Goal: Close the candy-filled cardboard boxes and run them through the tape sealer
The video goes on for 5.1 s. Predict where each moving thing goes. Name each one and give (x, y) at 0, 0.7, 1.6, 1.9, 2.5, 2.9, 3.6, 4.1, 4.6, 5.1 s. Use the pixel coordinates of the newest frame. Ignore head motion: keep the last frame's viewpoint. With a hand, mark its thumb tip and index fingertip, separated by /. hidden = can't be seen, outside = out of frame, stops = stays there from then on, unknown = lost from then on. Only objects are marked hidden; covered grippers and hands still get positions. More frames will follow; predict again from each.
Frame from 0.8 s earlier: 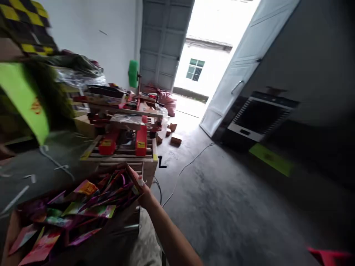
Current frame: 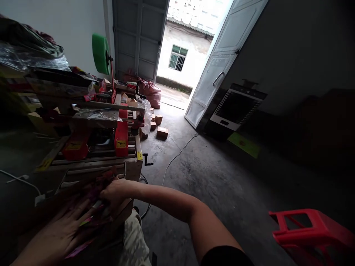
cardboard box of candy: (83, 218) (78, 225) (88, 214) (95, 211) (95, 214) (91, 217) (94, 218) (95, 220) (96, 217) (102, 211)
right hand: (102, 217)/(103, 203) (108, 204)/(108, 195) (95, 205)/(83, 196) (94, 206)/(88, 194) (96, 205)/(95, 195) (84, 194)/(87, 169) (89, 217)/(73, 208) (94, 212)/(85, 207) (84, 218)/(81, 224) (111, 187)/(111, 184)

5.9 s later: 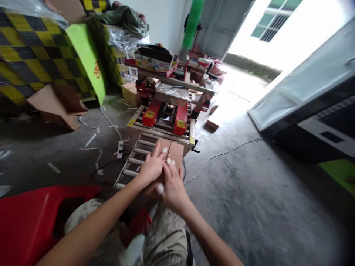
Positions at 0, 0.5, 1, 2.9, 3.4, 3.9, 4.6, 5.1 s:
cardboard box of candy: (165, 167) (165, 135) hidden hidden hidden hidden hidden hidden
cardboard box of candy: hidden hidden hidden hidden (202, 202) (171, 189) (157, 191) (153, 179)
left hand: (165, 160)/(167, 151) (149, 150)/(145, 142) outside unknown
right hand: (161, 186)/(164, 166) (160, 152)/(162, 132) unknown

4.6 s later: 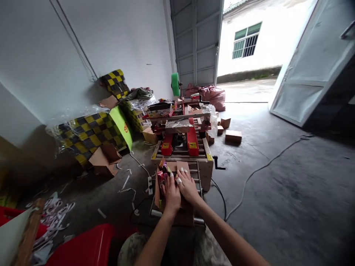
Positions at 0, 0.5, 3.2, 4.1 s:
cardboard box of candy: (174, 192) (171, 186) (178, 193) (177, 184)

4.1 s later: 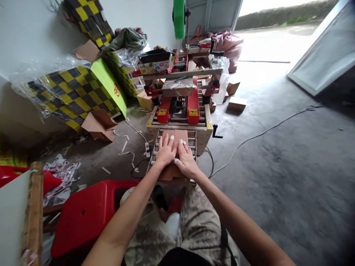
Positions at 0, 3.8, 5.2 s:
cardboard box of candy: hidden (164, 154) (169, 161)
left hand: (177, 146)/(173, 137) (155, 159)/(146, 141) (159, 142)/(160, 137)
right hand: (175, 159)/(178, 143) (182, 152)/(180, 141) (170, 151)/(171, 140)

